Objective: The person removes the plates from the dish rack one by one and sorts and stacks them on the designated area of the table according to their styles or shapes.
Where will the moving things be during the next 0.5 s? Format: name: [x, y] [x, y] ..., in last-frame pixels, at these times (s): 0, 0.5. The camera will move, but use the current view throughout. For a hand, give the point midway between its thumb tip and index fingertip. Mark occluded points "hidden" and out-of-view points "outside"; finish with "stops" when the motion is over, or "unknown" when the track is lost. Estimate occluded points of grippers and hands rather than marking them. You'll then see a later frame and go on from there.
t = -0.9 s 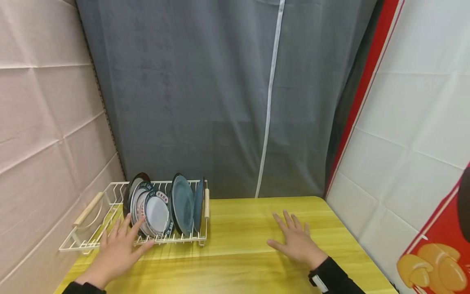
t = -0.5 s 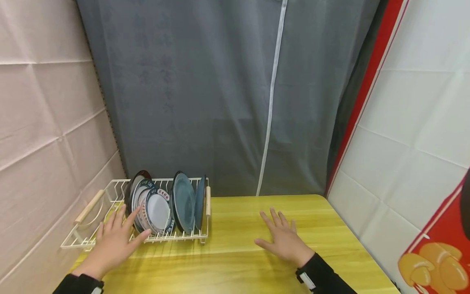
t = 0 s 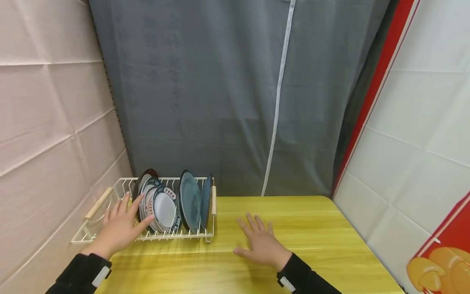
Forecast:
right hand: [237, 236] [204, 250]

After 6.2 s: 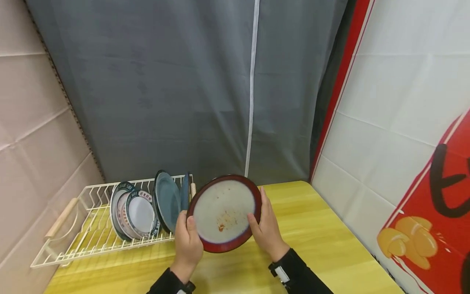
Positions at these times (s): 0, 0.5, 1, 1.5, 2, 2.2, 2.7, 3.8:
red-rimmed cream plate: [225, 213] [234, 219] [238, 223] [246, 221] [263, 213] [271, 211] [283, 209] [310, 204]
left hand: [194, 217] [205, 219] [210, 217] [213, 222] [202, 231] [187, 237] [157, 242] [157, 246]
right hand: [256, 202] [268, 208] [272, 209] [280, 207] [298, 205] [306, 205] [319, 207] [347, 213]

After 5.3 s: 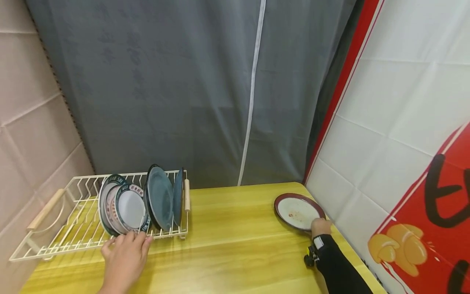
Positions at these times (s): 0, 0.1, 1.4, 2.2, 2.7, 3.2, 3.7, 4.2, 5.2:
large teal-rimmed lettered plate: [107, 195] [107, 195] [107, 195] [107, 195] [107, 195] [107, 195] [107, 195] [110, 194] [91, 189]
left hand: [147, 245] [147, 245] [147, 245] [149, 243] [142, 238] [117, 206] [103, 191] [98, 193] [67, 189]
right hand: [329, 225] [331, 223] [316, 211] [263, 207] [229, 212] [208, 228] [201, 238] [189, 243] [187, 240]

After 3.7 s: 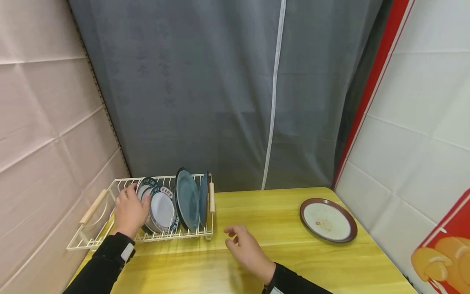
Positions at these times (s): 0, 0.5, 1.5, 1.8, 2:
large teal-rimmed lettered plate: [144, 190] [144, 194] [129, 190] [116, 180] [110, 173]
left hand: [138, 191] [134, 193] [109, 189] [92, 184] [84, 181]
right hand: [225, 239] [214, 244] stops

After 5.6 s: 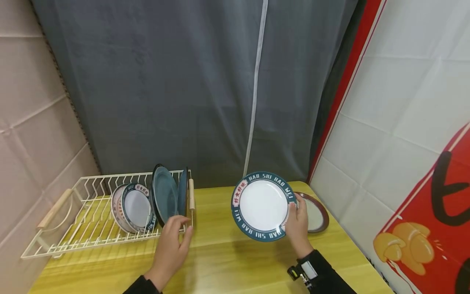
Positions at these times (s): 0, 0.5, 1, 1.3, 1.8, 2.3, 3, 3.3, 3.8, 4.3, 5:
large teal-rimmed lettered plate: [264, 206] [297, 202] [308, 206] [307, 210] [306, 211] stops
left hand: [191, 226] [160, 237] [149, 238] [149, 237] [149, 237] [149, 237] [149, 238] [149, 238] [142, 227] [127, 206] [116, 191]
right hand: [296, 198] [333, 206] [343, 214] [340, 221] [333, 223] [331, 218] [308, 212] [295, 211] [263, 207] [223, 215] [195, 239]

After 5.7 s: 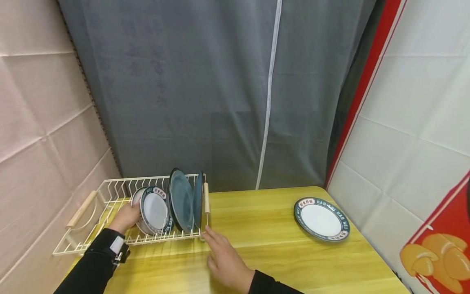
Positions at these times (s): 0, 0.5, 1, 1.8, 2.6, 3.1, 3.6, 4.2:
white plate with orange sunburst: [138, 204] [138, 198] [112, 180] [154, 192] [205, 217] [224, 224] [228, 223] [235, 219]
right hand: [205, 246] [204, 250] [205, 250] [209, 244] [239, 211] [251, 209] [256, 210] [263, 206]

